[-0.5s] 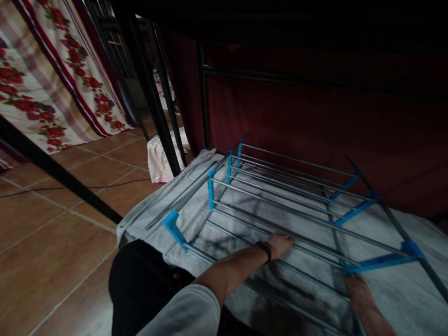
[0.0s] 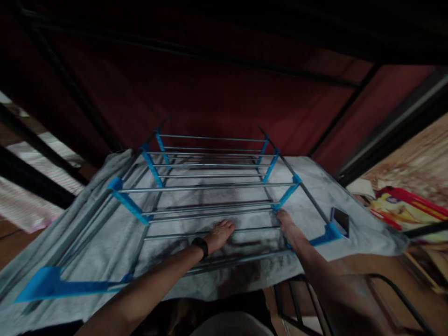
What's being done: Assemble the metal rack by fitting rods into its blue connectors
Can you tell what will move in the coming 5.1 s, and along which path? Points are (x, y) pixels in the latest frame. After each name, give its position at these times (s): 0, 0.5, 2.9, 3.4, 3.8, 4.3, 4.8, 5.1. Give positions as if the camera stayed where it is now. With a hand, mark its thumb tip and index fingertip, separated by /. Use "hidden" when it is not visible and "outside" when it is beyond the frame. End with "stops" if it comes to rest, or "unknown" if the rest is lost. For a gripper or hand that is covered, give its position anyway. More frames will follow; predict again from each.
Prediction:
thin metal rod: (214, 231) (217, 229) (227, 211) (229, 211) (227, 211) (219, 207) (231, 203) (231, 202)
left hand: (226, 233)/(233, 235) (234, 231)/(238, 232) (237, 213)/(238, 212) (237, 213)/(239, 212) (235, 212)/(238, 211) (247, 206)/(258, 202) (284, 199)/(282, 197) (285, 198)/(284, 196)

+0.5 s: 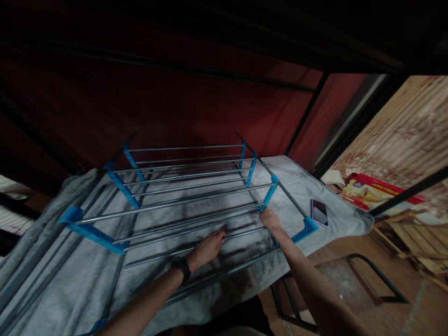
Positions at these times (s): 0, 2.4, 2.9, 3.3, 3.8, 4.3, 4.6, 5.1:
metal rack with blue connectors: (196, 201) (196, 201) (196, 201) (196, 201) (196, 201) (196, 201) (196, 201) (205, 197)
thin metal rod: (202, 245) (210, 224) (212, 223) (209, 225) (201, 221) (213, 215) (214, 213) (217, 211)
left hand: (222, 242)/(227, 242) (222, 223)/(224, 221) (222, 223)/(224, 221) (220, 222)/(223, 221) (231, 214)/(242, 208) (267, 201)/(265, 199) (268, 199)/(266, 197) (271, 198)/(265, 196)

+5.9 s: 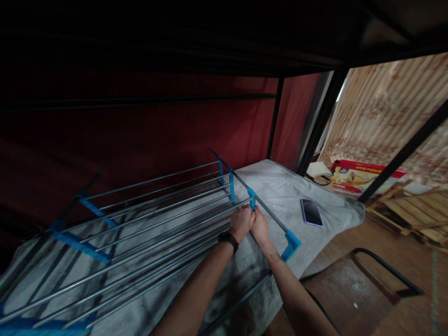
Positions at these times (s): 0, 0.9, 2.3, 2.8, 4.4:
metal rack with blue connectors: (181, 231) (180, 232) (183, 233) (184, 234) (175, 246)
thin metal rod: (191, 250) (190, 251) (191, 249) (192, 250) (181, 263)
left hand: (252, 212)/(251, 212) (250, 213)/(251, 214) (251, 215)/(254, 213) (252, 215)/(255, 213) (7, 328)/(45, 308)

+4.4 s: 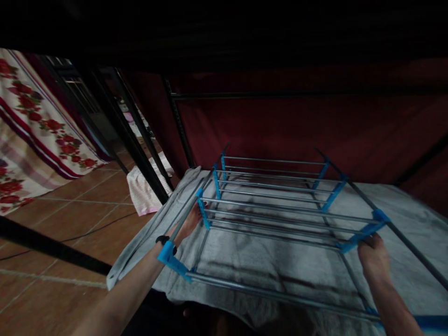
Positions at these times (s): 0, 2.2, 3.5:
left hand: (200, 200)/(207, 201) (206, 184)/(212, 187) (199, 224)/(203, 228)
right hand: (358, 242)/(358, 235) (372, 214)/(362, 214) unknown

